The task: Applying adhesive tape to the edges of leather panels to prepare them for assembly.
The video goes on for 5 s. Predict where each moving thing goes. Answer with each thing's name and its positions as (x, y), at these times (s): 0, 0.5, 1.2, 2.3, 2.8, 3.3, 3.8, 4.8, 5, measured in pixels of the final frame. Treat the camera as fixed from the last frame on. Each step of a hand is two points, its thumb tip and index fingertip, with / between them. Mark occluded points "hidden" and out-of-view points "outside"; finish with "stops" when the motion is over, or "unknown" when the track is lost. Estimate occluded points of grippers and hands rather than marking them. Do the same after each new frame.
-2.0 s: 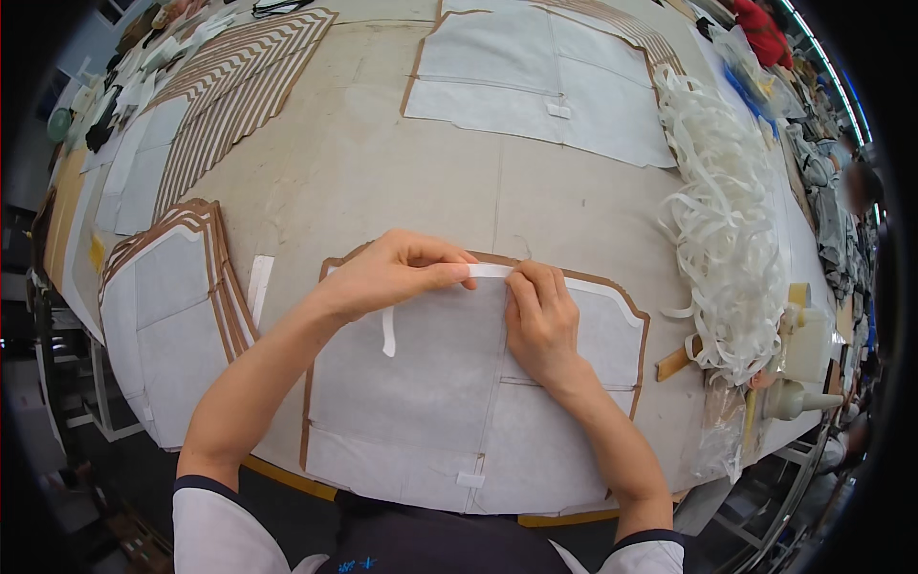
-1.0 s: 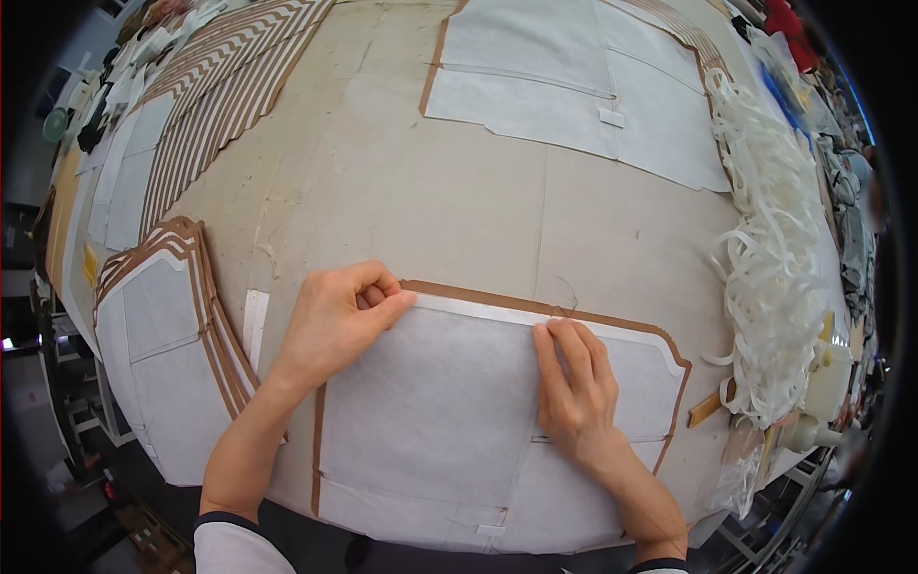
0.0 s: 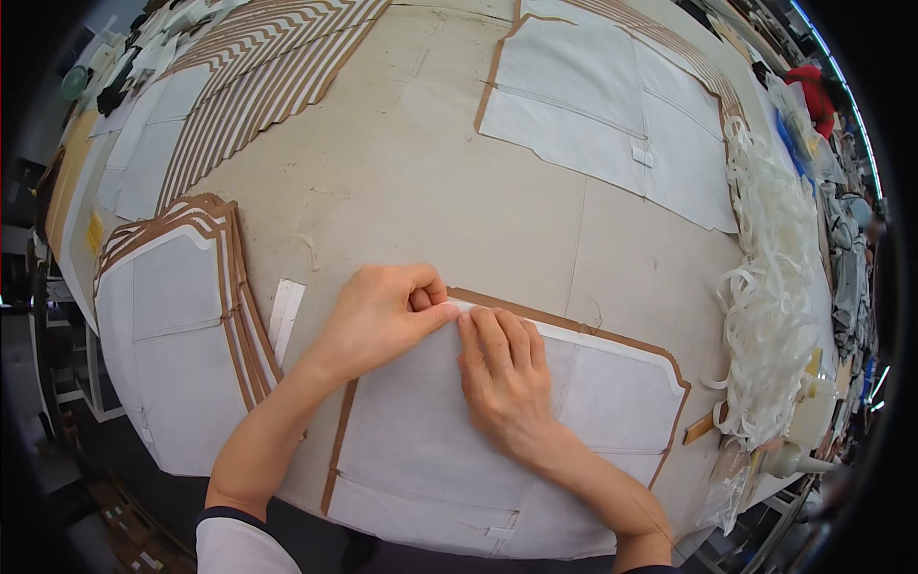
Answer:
left hand: (443, 308)/(429, 305) (401, 320)/(397, 321) (416, 320)/(403, 316) (429, 303)/(416, 303) (425, 301)/(412, 302) (428, 298)/(413, 301) (393, 325)/(387, 309) (385, 319)/(379, 321) (384, 318)/(376, 322)
right hand: (474, 359)/(474, 320) (472, 355)/(465, 311) (471, 357)/(461, 311) (485, 384)/(478, 350) (515, 374)/(513, 337) (469, 364)/(464, 328) (457, 361)/(448, 323) (455, 353)/(430, 315) (449, 352)/(433, 312)

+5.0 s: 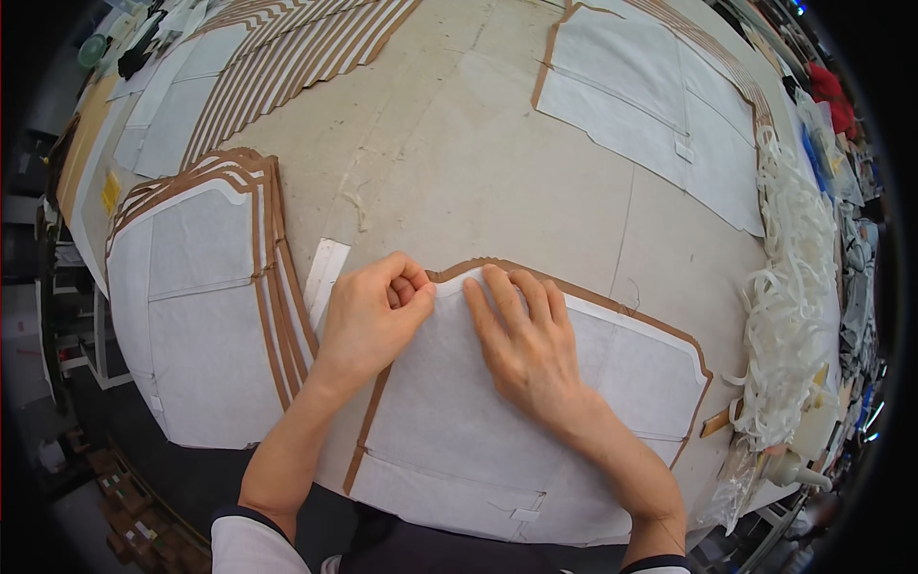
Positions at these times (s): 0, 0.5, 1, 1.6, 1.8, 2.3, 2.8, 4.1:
white panel with brown leather edge: (526, 412) (526, 412) (526, 412) (526, 412) (540, 405) (368, 365) (186, 287) (186, 287)
white panel with brown leather edge: (657, 112) (657, 112) (657, 112) (657, 112) (657, 112) (657, 112) (657, 112) (634, 344)
white adhesive tape strip: (571, 303) (578, 294) (578, 294) (578, 294) (591, 285) (380, 187) (167, 195) (167, 195)
left hand: (430, 287)/(420, 290) (408, 309)/(407, 295) (415, 325)/(423, 296) (357, 401)/(362, 359) (372, 367)/(376, 343) (189, 365)/(189, 357) (92, 274)/(93, 272) (421, 156)/(484, 169)
right hand: (493, 325)/(482, 282) (472, 334)/(461, 289) (459, 340)/(447, 291) (668, 455)/(690, 433) (677, 443)/(683, 422) (585, 416)/(579, 392) (370, 219)/(373, 204) (658, 537)/(667, 524)

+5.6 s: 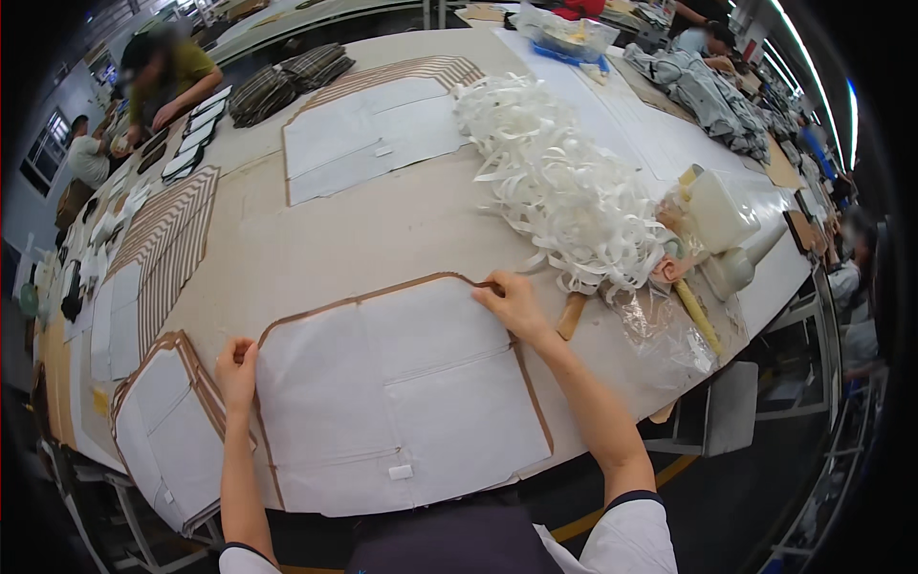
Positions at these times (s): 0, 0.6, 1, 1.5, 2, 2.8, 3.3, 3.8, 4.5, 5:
white adhesive tape strip: hidden hidden hidden hidden hidden (697, 255) (618, 272) (466, 221) (457, 164) (487, 294)
tangled pile of white tape strips: (562, 184) (562, 184) (562, 184) (575, 169) (603, 188) (603, 188) (603, 188) (603, 188) (569, 165) (559, 168)
left hand: (252, 347)/(251, 345) (524, 252)/(528, 245) (568, 235)/(561, 212) (563, 230)/(562, 202) (580, 268)/(586, 257) (606, 271)/(616, 240) (546, 268)/(549, 260) (458, 212)/(473, 214) (461, 161)/(486, 170) (473, 318)/(483, 308)
right hand: (478, 292)/(486, 283) (606, 224)/(607, 219) (605, 214)/(604, 219) (623, 161)/(616, 171) (655, 245)/(652, 243) (700, 263)/(696, 262) (628, 303)/(636, 294) (665, 311)/(669, 308) (576, 175)/(564, 140) (581, 198)/(566, 164)

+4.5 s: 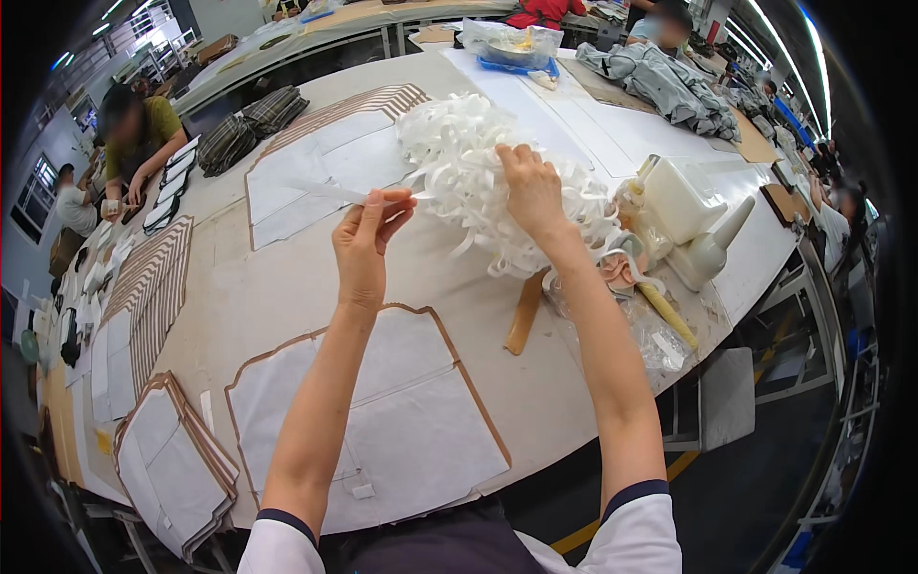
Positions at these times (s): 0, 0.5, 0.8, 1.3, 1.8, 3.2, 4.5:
white adhesive tape strip: (376, 199) (412, 320) (455, 379) (517, 363) (508, 374) (423, 319) (517, 309)
tangled pile of white tape strips: (499, 179) (496, 184) (487, 190) (477, 194) (480, 193) (497, 198) (506, 193)
left hand: (378, 197)/(407, 201) (401, 344)/(409, 334) (460, 380)/(465, 367) (511, 379)/(517, 367) (499, 387)/(504, 379) (449, 278)/(447, 249) (462, 239)/(459, 228)
right hand: (516, 188)/(498, 154) (527, 210)/(507, 178) (505, 219)/(491, 189) (497, 180)/(496, 181) (506, 237)/(487, 225) (503, 221)/(509, 217) (581, 284)/(588, 274)

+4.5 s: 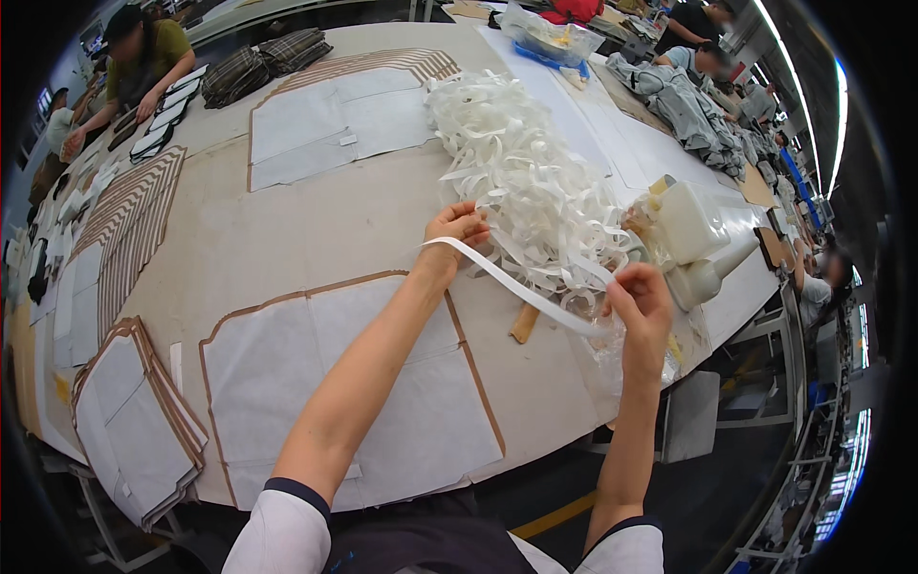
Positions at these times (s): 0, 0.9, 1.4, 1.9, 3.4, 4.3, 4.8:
white adhesive tape strip: (531, 297) (368, 391) (304, 384) (311, 331) (307, 307) (316, 304) (331, 297)
left hand: (481, 216)/(477, 205) (365, 391)/(390, 381) (254, 431)/(248, 407) (276, 335)/(276, 344) (281, 311)/(276, 323) (296, 326)/(290, 306) (320, 345)/(318, 315)
right hand: (606, 285)/(613, 277) (447, 253)/(448, 244) (321, 406)/(317, 388) (345, 329)/(351, 333) (340, 300)/(356, 301) (338, 300)/(355, 299) (400, 285)/(405, 301)

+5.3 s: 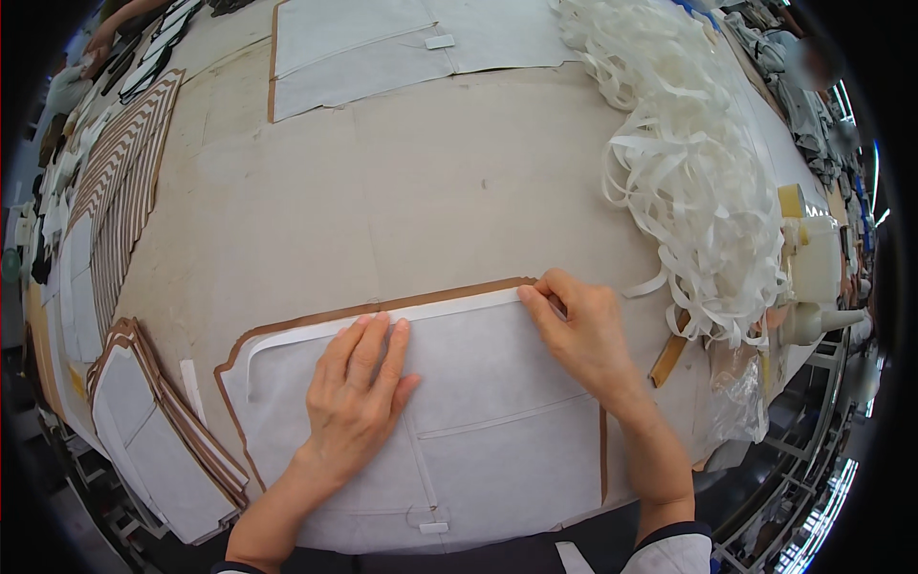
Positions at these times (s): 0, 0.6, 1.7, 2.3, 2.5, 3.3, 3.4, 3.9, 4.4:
white adhesive tape strip: (423, 311) (419, 312) (434, 304) (436, 305) (441, 304) (431, 303) (431, 303) (421, 306) (420, 307)
left hand: (403, 374)/(402, 327) (498, 366)/(504, 314) (520, 346)/(534, 302) (529, 352)/(541, 303) (531, 351)/(546, 305) (541, 356)/(565, 314) (542, 356)/(563, 313) (540, 354)/(564, 322) (540, 353)/(561, 324)
right hand: (526, 290)/(539, 303) (520, 293)/(535, 301) (553, 297)/(561, 306) (568, 302)/(572, 313) (566, 302)/(570, 313) (592, 331)/(592, 323) (592, 325)/(593, 316) (570, 304)/(573, 307) (574, 300)/(580, 309)

